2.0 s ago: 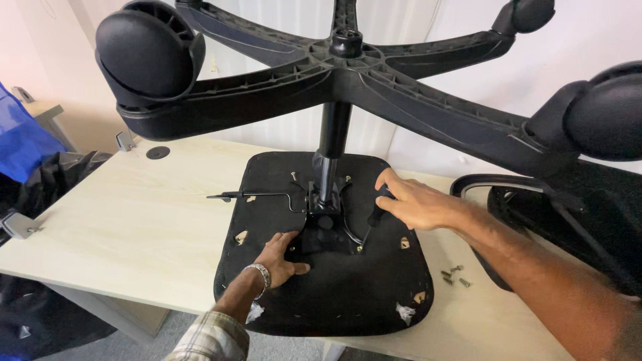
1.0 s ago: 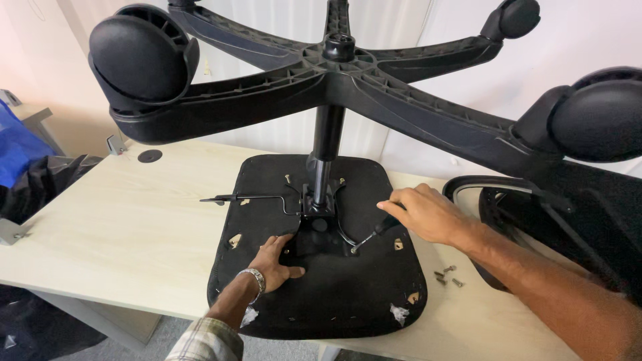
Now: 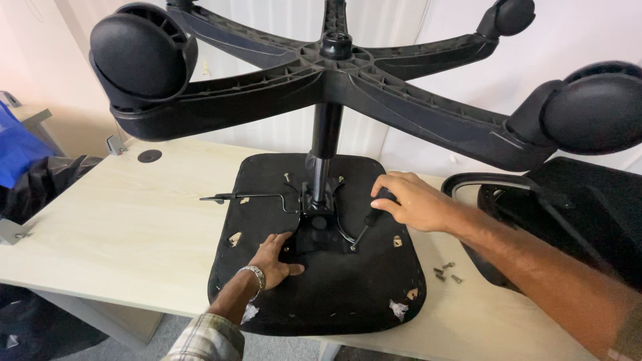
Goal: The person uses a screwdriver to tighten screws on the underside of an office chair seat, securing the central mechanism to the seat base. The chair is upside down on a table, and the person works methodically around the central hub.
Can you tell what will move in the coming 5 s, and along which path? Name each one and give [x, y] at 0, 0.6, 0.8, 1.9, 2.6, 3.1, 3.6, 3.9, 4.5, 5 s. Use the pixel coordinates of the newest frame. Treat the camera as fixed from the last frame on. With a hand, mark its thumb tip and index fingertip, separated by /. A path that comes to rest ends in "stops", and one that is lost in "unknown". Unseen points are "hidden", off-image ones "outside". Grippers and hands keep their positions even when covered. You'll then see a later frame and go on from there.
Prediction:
black-handled screwdriver: [373, 217] [374, 216] [375, 216] [386, 213] [382, 212] [379, 214] [376, 214] [377, 213] [382, 216] [381, 220]
right hand: [372, 204]/[375, 196] [378, 201]/[385, 191] [374, 198]/[407, 203] [397, 215]/[387, 204] [387, 205]/[397, 190] [384, 198]/[393, 196] [378, 204]/[392, 193] [378, 194]/[393, 186] [384, 196]/[408, 208] [382, 205]/[415, 209]

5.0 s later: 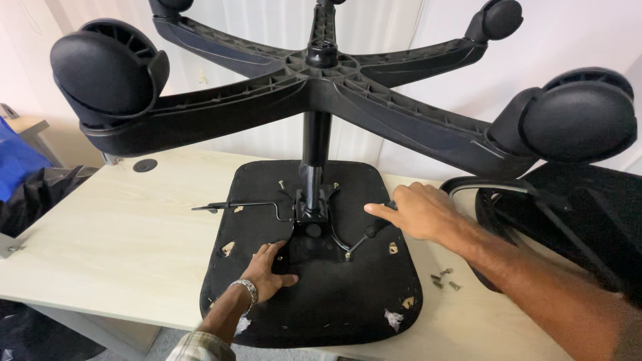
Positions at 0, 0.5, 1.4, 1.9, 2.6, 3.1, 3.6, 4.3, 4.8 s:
black-handled screwdriver: [375, 228] [373, 227] [396, 239] [412, 221] [414, 246] [404, 259] [360, 285] [396, 200] [390, 224]
black office chair with wheeled base: [314, 185] [314, 185] [316, 185] [315, 185] [317, 187] [325, 183] [305, 191] [296, 185] [302, 183]
left hand: [296, 282]/[282, 240] [296, 281]/[282, 241] [293, 329]/[247, 269] [280, 358]/[244, 269] [263, 333]/[239, 259] [247, 297]/[230, 241] [210, 267]/[179, 252] [278, 315]/[196, 281] [257, 311]/[192, 258]
right hand: [375, 213]/[410, 216] [380, 208]/[390, 202] [414, 251]/[398, 255] [395, 247]/[409, 250] [391, 268]/[407, 275] [381, 280]/[401, 292] [342, 302]/[358, 315] [390, 213]/[396, 210] [391, 235]/[404, 221]

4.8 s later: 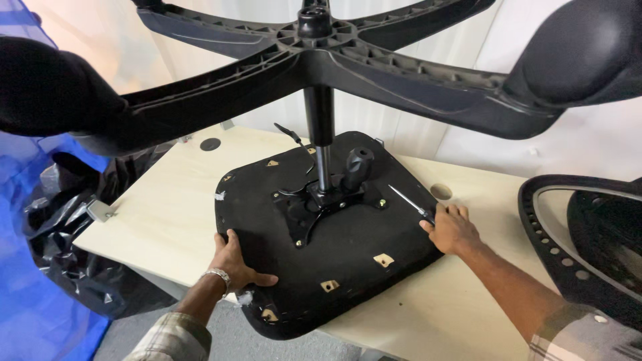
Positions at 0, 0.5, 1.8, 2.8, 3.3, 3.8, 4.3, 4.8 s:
black-handled screwdriver: [423, 213] [430, 223] [440, 262] [424, 250] [425, 255] [424, 255] [424, 256] [418, 254]
black office chair with wheeled base: [323, 164] [326, 163] [341, 169] [322, 173] [319, 178] [321, 180] [323, 169] [324, 171]
left hand: [275, 284]/[223, 229] [266, 272]/[228, 216] [267, 251]/[265, 202] [304, 283]/[281, 218] [321, 256]/[284, 212] [378, 157]/[367, 146] [326, 103]/[334, 123] [306, 208]/[294, 208]
right hand: [423, 224]/[440, 210] [424, 236]/[449, 229] [426, 270]/[463, 271] [408, 264]/[439, 272] [404, 273]/[437, 277] [406, 278]/[441, 269] [407, 278]/[439, 269] [398, 279]/[424, 273]

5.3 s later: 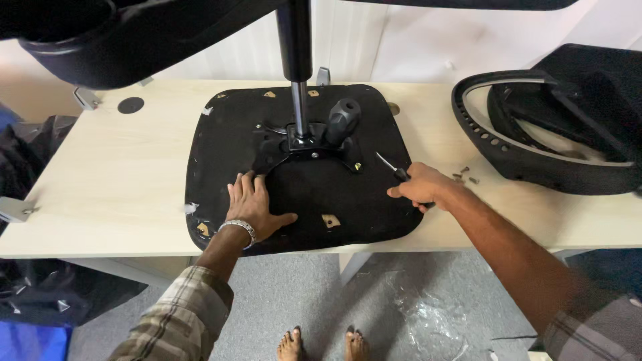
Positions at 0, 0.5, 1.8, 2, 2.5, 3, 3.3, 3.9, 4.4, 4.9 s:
black-handled screwdriver: [399, 174] [390, 158] [383, 133] [382, 138] [373, 133] [360, 131] [358, 134] [362, 129] [373, 133] [370, 129]
right hand: [390, 193]/[408, 195] [398, 169]/[401, 157] [393, 133]/[395, 125] [387, 136]/[391, 129] [377, 129]/[381, 114] [365, 123]/[360, 106] [353, 127]/[374, 124] [348, 115]/[366, 100] [370, 122]/[399, 109] [361, 120]/[367, 106]

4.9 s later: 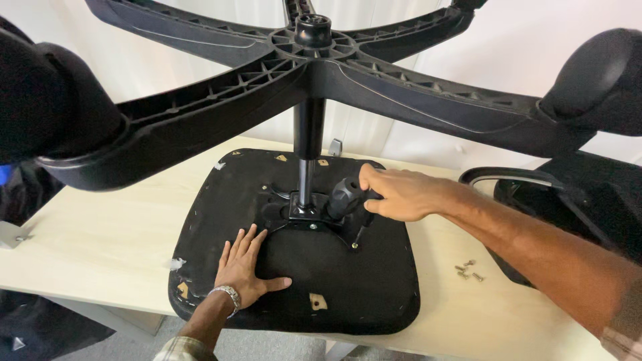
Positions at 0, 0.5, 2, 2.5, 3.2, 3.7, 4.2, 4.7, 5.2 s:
left hand: [291, 285]/[261, 229] [291, 285]/[263, 231] [293, 284]/[262, 230] [293, 283]/[263, 229] [293, 286]/[262, 234] [291, 286]/[263, 232] [291, 288]/[261, 233] [340, 230]/[323, 216] [376, 214]/[368, 212]
right hand: [360, 203]/[368, 190] [362, 184]/[380, 184] [361, 186]/[368, 181] [377, 205]/[382, 187] [355, 187]/[354, 178] [354, 198]/[370, 186] [359, 190]/[380, 197] [347, 173]/[388, 204] [373, 198]/[366, 184]

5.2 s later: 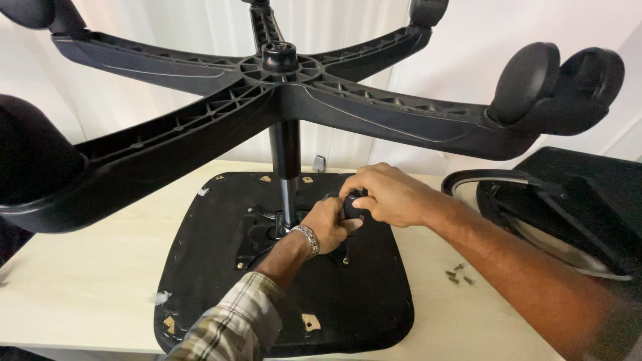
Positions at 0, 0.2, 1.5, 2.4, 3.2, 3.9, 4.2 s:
left hand: [360, 224]/[353, 222] [366, 233]/[348, 221] [357, 236]/[343, 228] [362, 233]/[349, 217] [359, 243]/[346, 227] stops
right hand: [354, 209]/[347, 195] [352, 201]/[377, 197] [345, 210]/[367, 199] [349, 214]/[372, 202] [347, 217]/[373, 201] [351, 220]/[368, 206] [349, 216]/[363, 202]

